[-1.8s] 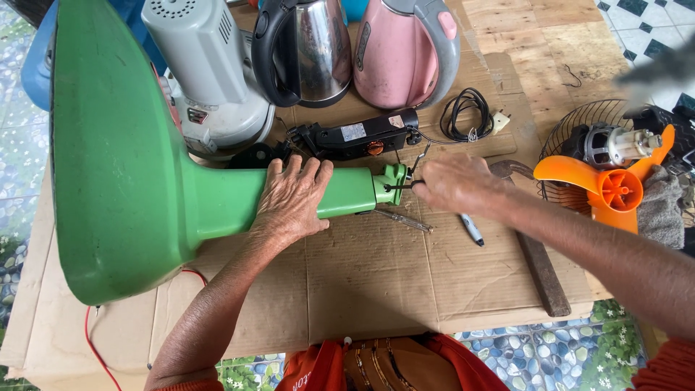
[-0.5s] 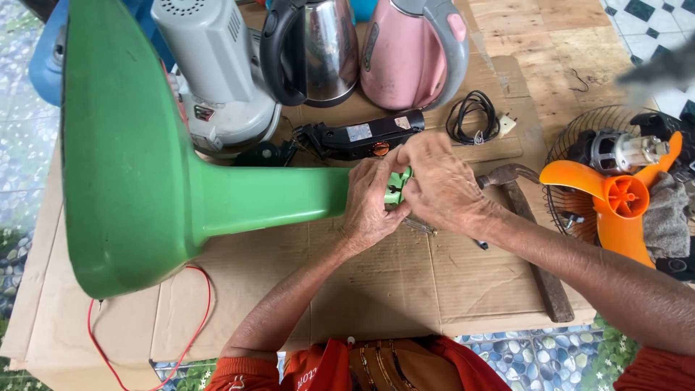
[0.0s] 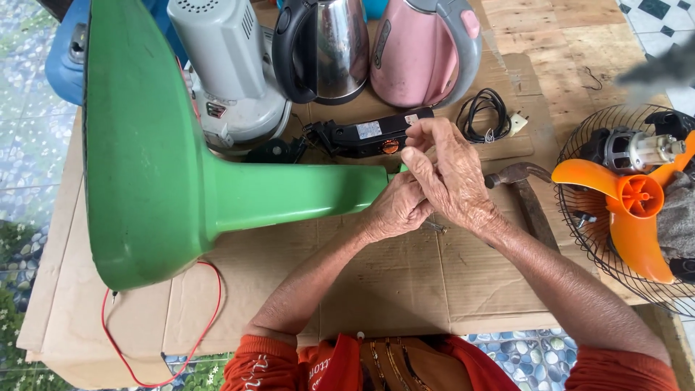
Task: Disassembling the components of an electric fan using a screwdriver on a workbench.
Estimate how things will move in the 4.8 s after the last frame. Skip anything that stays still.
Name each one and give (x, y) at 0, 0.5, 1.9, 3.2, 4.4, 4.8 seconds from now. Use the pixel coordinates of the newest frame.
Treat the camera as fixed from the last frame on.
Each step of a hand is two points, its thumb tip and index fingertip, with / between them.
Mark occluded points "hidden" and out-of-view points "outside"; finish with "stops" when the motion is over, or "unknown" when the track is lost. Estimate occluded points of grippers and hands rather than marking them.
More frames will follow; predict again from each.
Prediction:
black-handled screwdriver: (425, 185) (435, 184) (434, 192) (439, 199) (434, 184) (434, 212)
left hand: (439, 200)/(445, 196) (462, 196)/(459, 191) (335, 226)/(340, 156) (333, 223)/(338, 164) stops
right hand: (409, 150)/(413, 133) (445, 155)/(431, 147) (437, 196)/(445, 196) (442, 212)/(448, 201) (453, 150)/(429, 142) (483, 204)/(465, 195)

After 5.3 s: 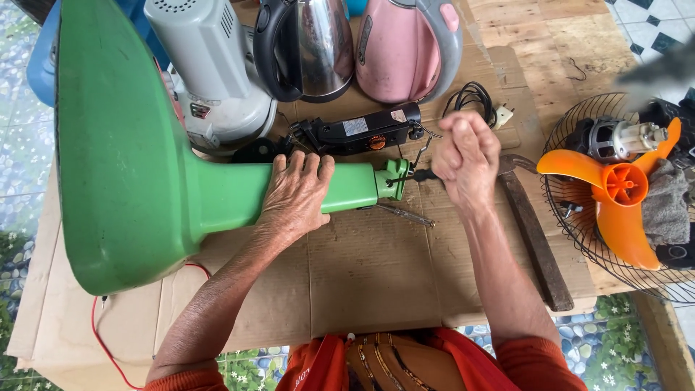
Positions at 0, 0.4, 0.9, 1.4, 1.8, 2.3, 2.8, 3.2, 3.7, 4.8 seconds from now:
black-handled screwdriver: (426, 175) (430, 158) (433, 180) (389, 142) (419, 185) (404, 188) (393, 177) (389, 200) (428, 201) (417, 183)
right hand: (464, 122)/(449, 123) (479, 101)/(464, 102) (485, 133)/(473, 136) (375, 71)/(370, 89) (454, 143)/(435, 150) (428, 162)/(408, 163) (384, 133)/(374, 147) (379, 208)/(364, 213) (423, 197)/(426, 185) (438, 184)/(437, 186)

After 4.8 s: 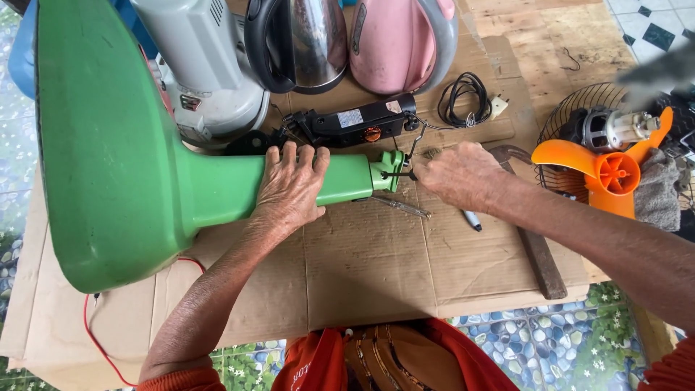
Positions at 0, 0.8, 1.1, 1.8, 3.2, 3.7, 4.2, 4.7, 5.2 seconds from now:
black-handled screwdriver: (415, 175) (416, 197) (421, 192) (411, 157) (413, 153) (416, 186) (409, 169) (421, 188) (408, 196)
right hand: (436, 176)/(434, 177) (438, 213)/(430, 193) (446, 197)/(435, 185) (430, 150)/(425, 148) (434, 138)/(432, 141) (431, 198)/(417, 183) (410, 168)/(414, 167) (420, 192)/(428, 188) (406, 208)/(419, 212)

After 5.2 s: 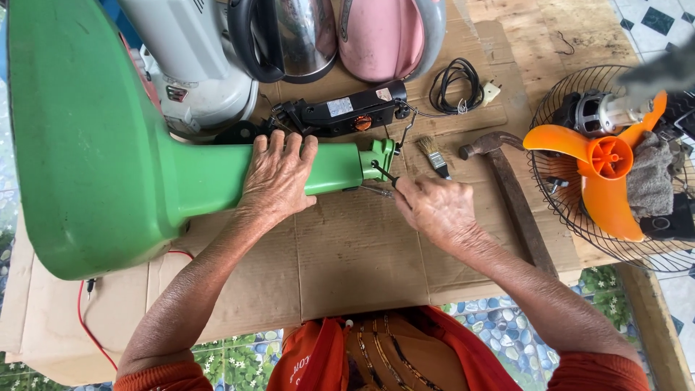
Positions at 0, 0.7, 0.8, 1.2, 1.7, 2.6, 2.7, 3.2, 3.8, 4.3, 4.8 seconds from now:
black-handled screwdriver: (399, 184) (405, 167) (399, 164) (397, 170) (415, 176) (400, 131) (392, 127) (407, 184) (422, 168) (413, 138) (380, 147)
right hand: (397, 196)/(410, 199) (396, 167)/(409, 171) (394, 155)/(410, 159) (429, 136)/(411, 142) (476, 149)/(451, 160) (412, 61)/(408, 84) (390, 58)/(386, 83) (440, 176)/(421, 173) (464, 132)/(453, 136) (425, 84)/(415, 92) (359, 97)/(348, 115)

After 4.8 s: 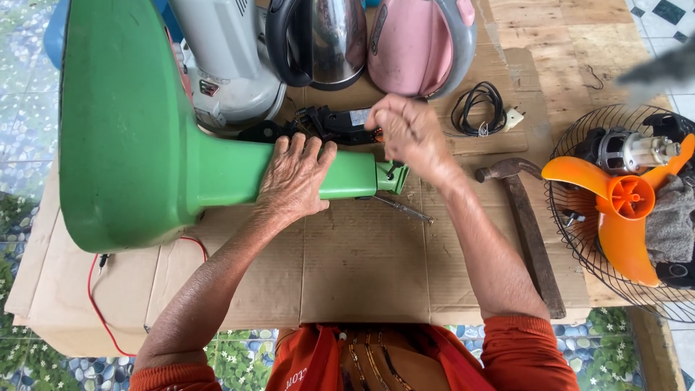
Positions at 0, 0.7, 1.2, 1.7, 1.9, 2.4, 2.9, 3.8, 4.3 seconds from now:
black-handled screwdriver: (399, 161) (427, 202) (431, 195) (431, 159) (413, 144) (418, 176) (423, 207) (423, 214) (424, 206)
right hand: (383, 110)/(371, 127) (483, 188)/(467, 185) (485, 173)/(470, 174) (451, 109)/(440, 117) (406, 86)/(396, 99) (388, 158)/(371, 153) (461, 203)/(444, 204) (415, 222)/(428, 205) (423, 212)/(427, 201)

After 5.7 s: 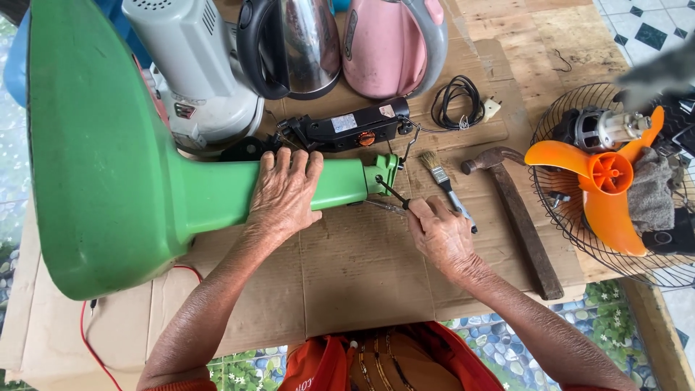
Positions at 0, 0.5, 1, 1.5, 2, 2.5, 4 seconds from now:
black-handled screwdriver: (408, 204) (410, 205) (417, 210) (419, 205) (422, 201) (419, 198) (396, 199)
right hand: (409, 212)/(417, 214) (412, 215)/(411, 208) (420, 220)/(417, 202) (423, 213)/(431, 227) (425, 210)/(429, 204) (423, 207)/(435, 202) (416, 211)/(413, 201)

